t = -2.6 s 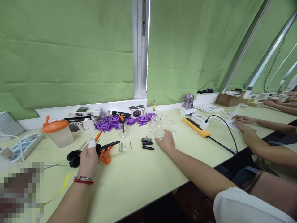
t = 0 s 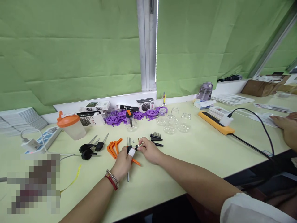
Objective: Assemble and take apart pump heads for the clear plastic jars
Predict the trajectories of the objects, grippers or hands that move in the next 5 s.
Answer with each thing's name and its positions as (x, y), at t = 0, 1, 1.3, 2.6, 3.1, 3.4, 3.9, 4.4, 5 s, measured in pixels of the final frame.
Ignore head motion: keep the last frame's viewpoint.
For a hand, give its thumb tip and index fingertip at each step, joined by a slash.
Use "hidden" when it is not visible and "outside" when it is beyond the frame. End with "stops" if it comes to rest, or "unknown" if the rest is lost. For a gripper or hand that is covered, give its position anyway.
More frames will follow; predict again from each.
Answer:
left hand: (135, 148)/(133, 151) (130, 149)/(128, 152) stops

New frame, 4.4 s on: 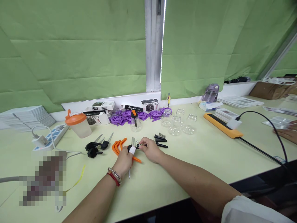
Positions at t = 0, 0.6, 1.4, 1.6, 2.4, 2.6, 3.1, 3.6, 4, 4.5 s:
black pump head with metal spout: (131, 149) (132, 149) (131, 149) (131, 149) (131, 149) (130, 149) (130, 149) (125, 147) (126, 153) (123, 154)
orange trigger lever: (137, 159) (138, 160) (137, 160) (137, 159) (137, 159) (137, 159) (136, 160) (130, 159) (129, 167) (128, 169)
black pump cylinder tube: (139, 147) (140, 147) (139, 147) (138, 147) (139, 146) (139, 147) (141, 147) (146, 145) (150, 145) (149, 145)
left hand: (135, 147)/(134, 150) (136, 148)/(134, 151) (134, 149)/(133, 151) (134, 148)/(133, 151) (134, 147)/(133, 151) (135, 147)/(133, 151) (134, 147)/(133, 150) (130, 144)/(126, 151) (131, 151)/(123, 159) (132, 149)/(128, 146)
right hand: (140, 147)/(139, 145) (140, 148)/(139, 145) (139, 147)/(139, 144) (139, 147)/(139, 145) (139, 147)/(139, 144) (139, 147)/(139, 144) (139, 147)/(139, 143) (143, 145)/(144, 145) (149, 147)/(150, 148) (148, 147)/(149, 148)

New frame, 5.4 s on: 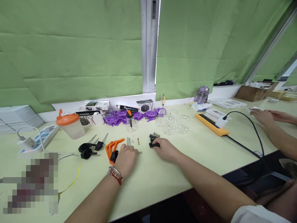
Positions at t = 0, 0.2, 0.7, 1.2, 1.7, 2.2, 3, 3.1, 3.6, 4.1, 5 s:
small metal spring: (140, 152) (140, 152) (140, 152) (140, 153) (147, 134) hidden hidden hidden (158, 131) (158, 132) (158, 134)
left hand: (131, 154)/(134, 158) (132, 155)/(135, 158) (131, 154)/(134, 158) (133, 153)/(135, 158) (129, 152)/(138, 147) (128, 153)/(137, 149) (128, 153)/(138, 150) (128, 153)/(137, 150) (128, 153)/(138, 150) (128, 153)/(138, 150) (111, 145)/(118, 138)
right hand: (155, 147)/(152, 145) (153, 151)/(153, 153) (154, 146)/(151, 146) (141, 154)/(140, 150) (147, 136)/(145, 132) (151, 129)/(150, 127) (152, 131)/(152, 128) (152, 131)/(152, 128) (163, 132)/(160, 130) (160, 132)/(159, 134) (146, 131)/(144, 133)

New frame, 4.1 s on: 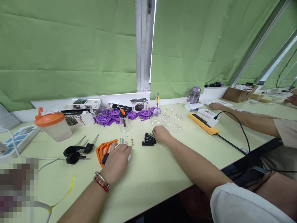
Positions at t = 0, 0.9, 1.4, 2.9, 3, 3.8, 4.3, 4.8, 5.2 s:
black pump head with metal spout: (105, 159) (105, 159) (105, 159) (119, 169) (119, 170) (112, 162) (138, 136) (137, 137) (137, 138)
orange trigger lever: hidden (111, 171) (111, 171) (106, 182) (105, 183) (103, 177) (97, 139) (102, 155) (103, 155)
left hand: (122, 156)/(132, 152) (103, 148)/(110, 140) (95, 147)/(102, 139) (121, 178)/(121, 173) (120, 182)/(122, 176) (114, 171)/(113, 168) (97, 143)/(100, 146) (100, 146)/(100, 147) (103, 148)/(102, 149)
right hand: (155, 132)/(154, 134) (140, 131)/(139, 134) (129, 138)/(128, 143) (122, 156)/(127, 156) (122, 150)/(126, 151) (115, 145)/(117, 151) (136, 130)/(138, 134) (134, 134)/(136, 135) (134, 135)/(135, 135)

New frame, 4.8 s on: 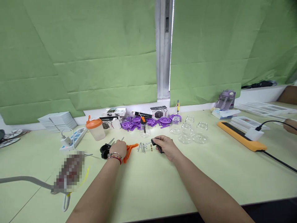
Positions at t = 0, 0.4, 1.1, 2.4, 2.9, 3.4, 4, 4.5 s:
black pump head with metal spout: (155, 142) (154, 143) (153, 143) (129, 148) (92, 145) (99, 151) (97, 150) (97, 150)
orange trigger lever: (126, 155) (127, 155) (133, 145) hidden (124, 147) (124, 147) (124, 147) hidden
left hand: (125, 147)/(125, 148) (127, 149)/(126, 149) (132, 147)/(129, 145) (134, 145)/(132, 144) (95, 138)/(94, 138) (101, 144)/(101, 145) (126, 143)/(126, 140) (134, 151)/(135, 145)
right hand: (153, 139)/(155, 140) (152, 139)/(154, 140) (152, 141)/(153, 141) (139, 163)/(133, 146) (139, 165)/(131, 151) (141, 163)/(134, 148) (141, 135)/(148, 124) (142, 135)/(148, 127)

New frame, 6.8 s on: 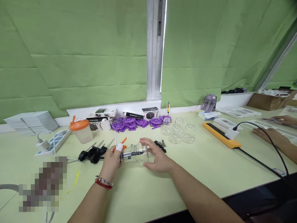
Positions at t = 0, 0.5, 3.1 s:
clear plastic jar: (136, 154) (136, 156) (154, 130)
right hand: (142, 167)/(140, 143) (145, 165)/(137, 153) (136, 160)/(127, 151)

